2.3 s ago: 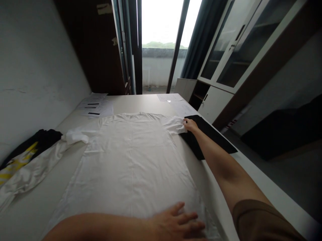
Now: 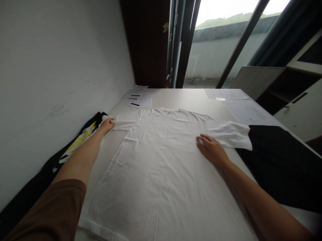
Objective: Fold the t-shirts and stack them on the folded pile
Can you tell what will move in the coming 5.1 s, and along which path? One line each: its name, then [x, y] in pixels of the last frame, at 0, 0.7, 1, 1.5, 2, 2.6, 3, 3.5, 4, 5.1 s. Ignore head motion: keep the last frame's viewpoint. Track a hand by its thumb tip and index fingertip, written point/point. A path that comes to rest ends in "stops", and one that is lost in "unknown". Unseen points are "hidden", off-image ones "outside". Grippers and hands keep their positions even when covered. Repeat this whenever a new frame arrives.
white t-shirt: [161, 158] [165, 157] [163, 156] [164, 157] [163, 159] [165, 168] [164, 174] [168, 178] [164, 171] [165, 165]
left hand: [115, 124]/[115, 120] [133, 122]/[130, 119] [133, 120]/[130, 117] [132, 122]/[131, 119] [128, 149]/[129, 140] [123, 177]/[124, 162] [116, 201]/[121, 181] [140, 222]/[149, 199] [151, 194]/[157, 176] [148, 176]/[152, 169]
right hand: [199, 143]/[197, 138] [199, 143]/[197, 137] [202, 142]/[200, 137] [204, 142]/[208, 135] [202, 145]/[204, 136] [215, 188]/[214, 172] outside/[232, 235] outside/[196, 212] [225, 215]/[218, 195] [243, 206]/[236, 198]

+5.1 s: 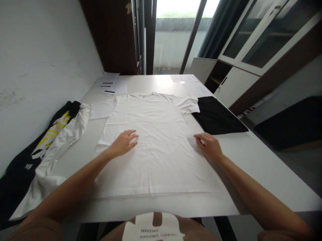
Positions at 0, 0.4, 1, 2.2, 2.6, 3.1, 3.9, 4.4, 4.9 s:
left hand: [137, 142]/[139, 137] [149, 124]/[148, 118] [129, 119]/[126, 113] [128, 120]/[126, 112] [125, 117]/[124, 111] [139, 116]/[137, 109] [147, 122]/[147, 113] [121, 122]/[121, 115] [122, 131]/[122, 124]
right hand: [196, 139]/[193, 138] [155, 126]/[154, 120] [168, 119]/[169, 113] [165, 120]/[165, 113] [169, 116]/[168, 111] [154, 116]/[153, 109] [151, 119]/[149, 113] [170, 118]/[170, 112] [165, 129]/[163, 122]

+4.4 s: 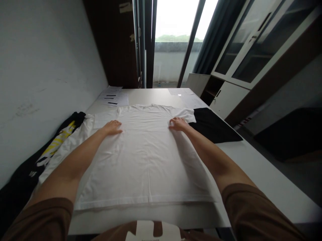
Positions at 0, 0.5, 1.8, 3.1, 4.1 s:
left hand: [123, 132]/[123, 125] [124, 140]/[123, 133] [141, 160]/[143, 146] [140, 158]/[140, 144] [122, 185]/[128, 167]
right hand: [169, 128]/[169, 122] [164, 138]/[162, 132] [152, 160]/[149, 147] [156, 157]/[155, 144] [188, 153]/[186, 144]

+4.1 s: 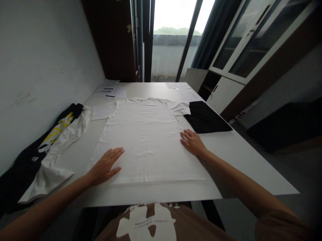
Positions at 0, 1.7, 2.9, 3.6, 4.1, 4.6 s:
white t-shirt: [144, 133] [139, 133] [126, 133] [131, 134] [133, 135] [135, 130]
left hand: [120, 167]/[125, 151] [175, 169]/[173, 167] [149, 176]/[151, 173] [150, 186]/[161, 166] [157, 183]/[167, 173] [155, 166]/[162, 152]
right hand: [182, 140]/[180, 133] [177, 104]/[177, 101] [130, 104]/[130, 98] [155, 108]/[158, 107] [157, 111]/[159, 108] [149, 104]/[150, 100]

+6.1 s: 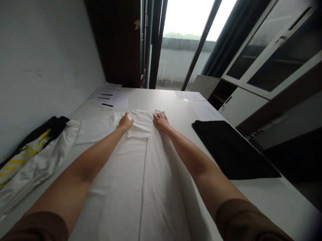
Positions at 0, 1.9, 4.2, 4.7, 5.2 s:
white t-shirt: [135, 162] [137, 175] [148, 192] [150, 172] [148, 164]
left hand: [133, 120]/[129, 113] [135, 136]/[136, 133] outside [150, 213]/[156, 206] [150, 127]/[147, 121]

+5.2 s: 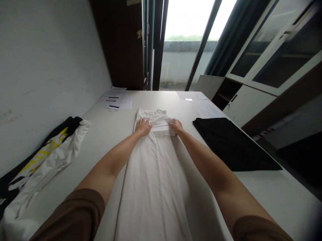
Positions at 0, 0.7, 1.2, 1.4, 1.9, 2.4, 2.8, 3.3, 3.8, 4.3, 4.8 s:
white t-shirt: [152, 158] [149, 154] [151, 155] [149, 155] [146, 163] [148, 163] [148, 163] [148, 162] [148, 160] [152, 159] [149, 161]
left hand: [152, 124]/[150, 119] [145, 115]/[141, 111] [150, 149]/[151, 140] [151, 194]/[158, 174] outside/[174, 238] outside/[173, 236] outside/[174, 234] outside/[173, 234] outside/[176, 235] outside/[172, 228] [120, 237]/[135, 213]

